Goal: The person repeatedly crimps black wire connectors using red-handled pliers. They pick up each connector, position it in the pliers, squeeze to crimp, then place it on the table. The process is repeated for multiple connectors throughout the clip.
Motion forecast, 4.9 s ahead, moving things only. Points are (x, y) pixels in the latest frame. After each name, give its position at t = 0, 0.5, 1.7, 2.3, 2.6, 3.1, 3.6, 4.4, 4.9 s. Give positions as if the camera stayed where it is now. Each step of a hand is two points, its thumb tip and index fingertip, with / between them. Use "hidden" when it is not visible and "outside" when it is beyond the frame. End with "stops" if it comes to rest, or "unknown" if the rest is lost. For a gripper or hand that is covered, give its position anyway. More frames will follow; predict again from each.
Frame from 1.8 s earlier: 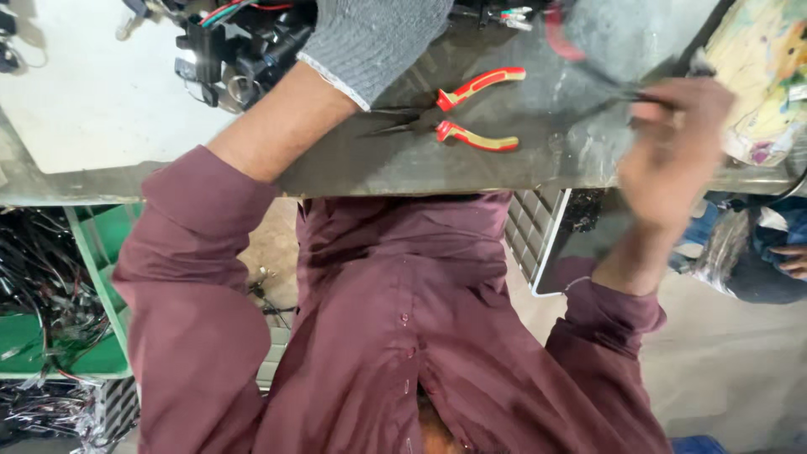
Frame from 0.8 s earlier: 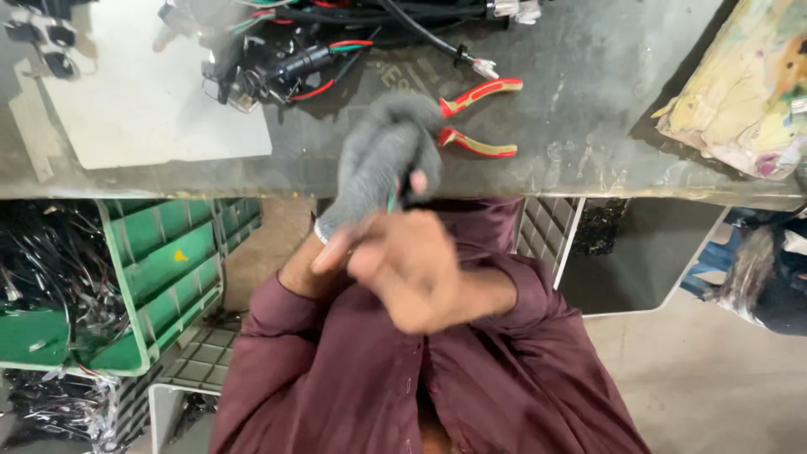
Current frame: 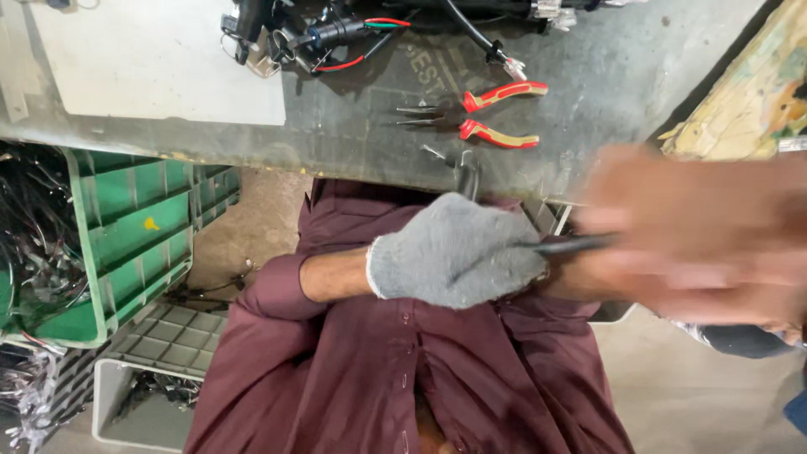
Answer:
red and yellow needle-nose pliers: (469, 117) (469, 117) (469, 117) (469, 117) (469, 117) (486, 123) (479, 140) (470, 148) (467, 157)
black switch connector with cable: (555, 246) (471, 64) (426, 98) (392, 211) (439, 93) (434, 78) (478, 107) (485, 116) (473, 106)
left hand: (512, 277)/(526, 265) (418, 96)/(445, 86) (453, 141)/(433, 87) (451, 229)/(468, 189) (460, 148)/(476, 124) (394, 134)/(412, 100) (412, 156)/(414, 96) (442, 191)/(444, 96) (440, 174)/(425, 100)
right hand: (698, 259)/(699, 231) (545, 121)/(558, 76) (481, 151)/(457, 143) (470, 215)/(436, 193) (456, 170)/(461, 123) (458, 149)/(499, 104) (460, 132)/(466, 104) (441, 137)/(469, 120) (442, 146)/(463, 125)

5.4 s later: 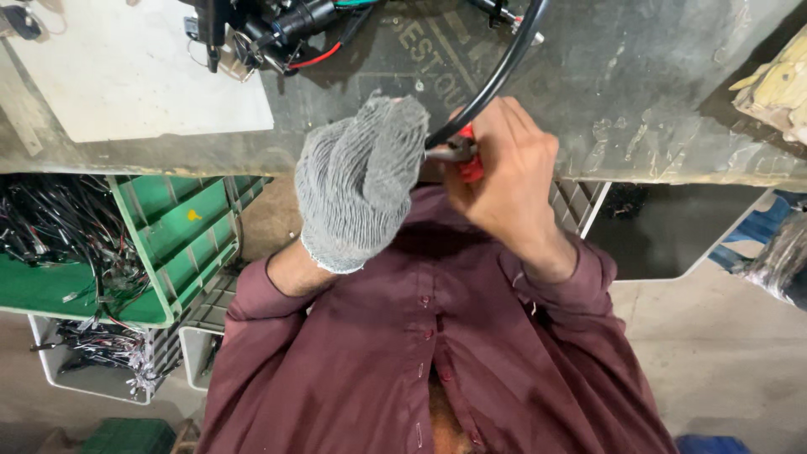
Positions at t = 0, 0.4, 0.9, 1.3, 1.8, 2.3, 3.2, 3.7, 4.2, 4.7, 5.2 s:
red and yellow needle-nose pliers: (467, 153) (474, 123) (483, 85) (488, 69) stops
black switch connector with cable: (485, 96) (527, 151) (158, 70) hidden hidden hidden hidden hidden hidden hidden hidden
black switch connector with cable: hidden hidden hidden hidden (545, 95) (454, 231) (573, 213) (372, 94) (329, 143) (391, 58) (355, 212)
left hand: (406, 156)/(403, 105) (426, 234)/(451, 144) (243, 107)/(170, 34) (190, 12)/outside (465, 193)/(479, 139) (398, 162)/(415, 97) (510, 236)/(512, 207) (404, 104)/(392, 61) (436, 157)/(408, 122) (436, 128)/(419, 75) (425, 247)/(448, 207)
right hand: (446, 158)/(464, 124) (429, 146)/(453, 121) (442, 113)/(491, 61) unknown

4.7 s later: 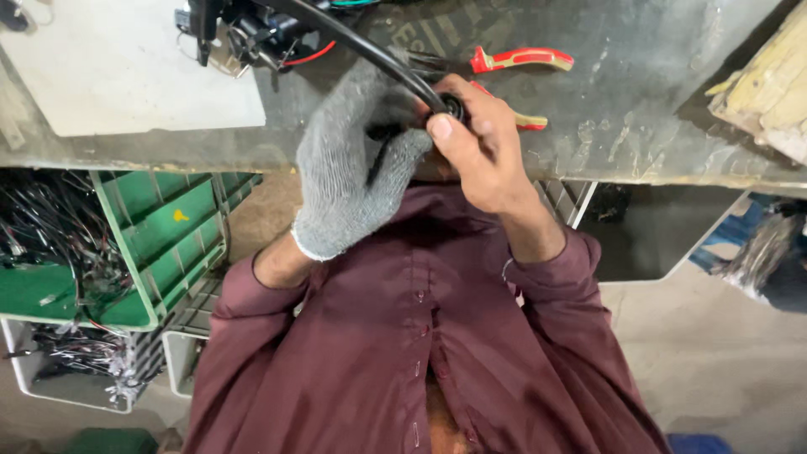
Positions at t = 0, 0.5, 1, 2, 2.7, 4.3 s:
red and yellow needle-nose pliers: (479, 71) (479, 71) (479, 71) (466, 123) (462, 133) (502, 54)
black switch connector with cable: (385, 63) (349, 210) (370, 51) (471, 104) (466, 75) hidden
left hand: (427, 131)/(411, 80) (417, 244)/(438, 206) (388, 113)/(386, 54) (419, 191)/(409, 94) (392, 151)/(393, 100) (214, 5)/outside
right hand: (440, 129)/(426, 124) (440, 233)/(404, 202) (385, 190)/(433, 86) (416, 115)/(458, 98) (451, 143)/(469, 116) outside

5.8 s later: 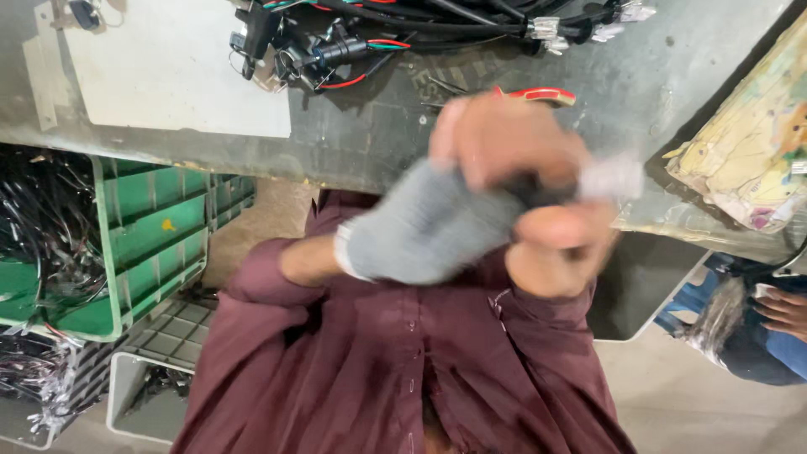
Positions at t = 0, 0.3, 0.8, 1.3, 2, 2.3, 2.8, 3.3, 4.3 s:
red and yellow needle-nose pliers: (517, 97) (517, 97) (517, 97) (517, 97) (517, 97) (517, 97) (517, 97) (508, 121) (472, 152)
black switch connector with cable: (530, 192) (557, 248) (410, 105) (370, 138) (399, 100) (383, 115) (433, 102) (448, 98) (478, 109)
left hand: (490, 209)/(500, 179) (521, 259)/(540, 238) (425, 129)/(423, 103) (431, 158)/(400, 91) (440, 143)/(441, 101) (450, 173)/(462, 115) (439, 150)/(447, 130) (410, 146)/(426, 124) (439, 181)/(432, 96)
right hand: (535, 193)/(506, 187) (742, 273)/(725, 271) (423, 163)/(431, 116) (447, 160)/(450, 121) (459, 152)/(437, 128) (446, 170)/(437, 144) (447, 166)/(462, 134) (481, 148)/(527, 116) (441, 157)/(459, 130)

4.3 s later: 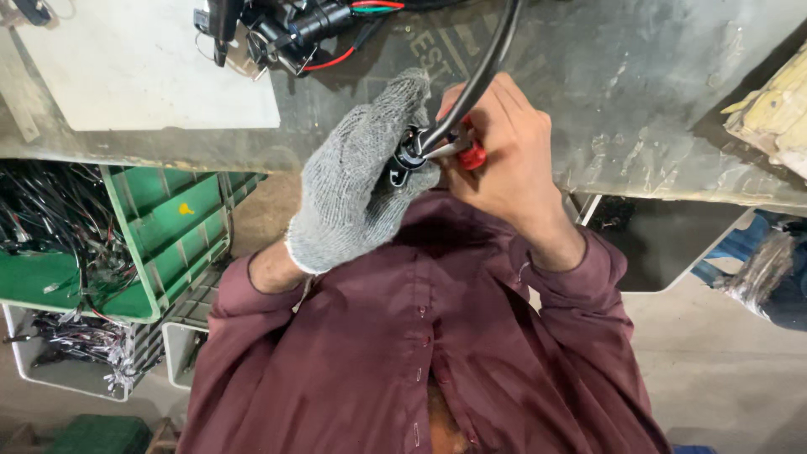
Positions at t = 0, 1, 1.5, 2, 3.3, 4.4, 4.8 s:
red and yellow needle-nose pliers: (469, 141) (475, 166) (473, 96) (483, 79) stops
black switch connector with cable: (472, 93) (512, 173) (222, 76) hidden hidden hidden hidden
black switch connector with cable: hidden hidden hidden hidden (358, 100) (352, 135) (347, 111)
left hand: (435, 175)/(415, 87) (427, 240)/(459, 150) (291, 89)/(247, 49) (310, 38)/outside (362, 130)/(382, 80) (412, 140)/(397, 102) (432, 146)/(415, 83)
right hand: (437, 142)/(454, 114) (430, 157)/(454, 133) (429, 122)/(488, 59) outside/(550, 11) (445, 170)/(473, 133) (427, 152)/(443, 84) (448, 148)/(448, 103)

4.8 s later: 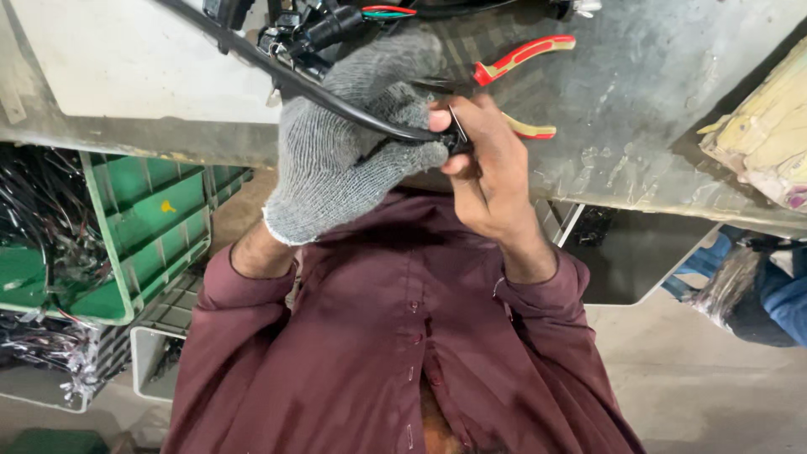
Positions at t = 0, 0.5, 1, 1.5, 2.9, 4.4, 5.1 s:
red and yellow needle-nose pliers: (484, 86) (484, 86) (484, 86) (483, 90) (475, 144) (488, 89) (496, 88)
black switch connector with cable: (353, 113) (399, 97) (389, 148) (372, 52) (472, 107) (135, 2) hidden
left hand: (435, 152)/(424, 91) (458, 185)/(468, 114) (438, 204)/(449, 185) (374, 101)/(387, 55) (424, 172)/(419, 109) (210, 64)/(171, 21) (369, 122)/(370, 85)
right hand: (448, 156)/(451, 112) (446, 159)/(429, 139) (440, 199)/(425, 169) (440, 142)/(493, 53) (435, 127)/(482, 129) (445, 109)/(510, 55) (604, 47)/(613, 66)

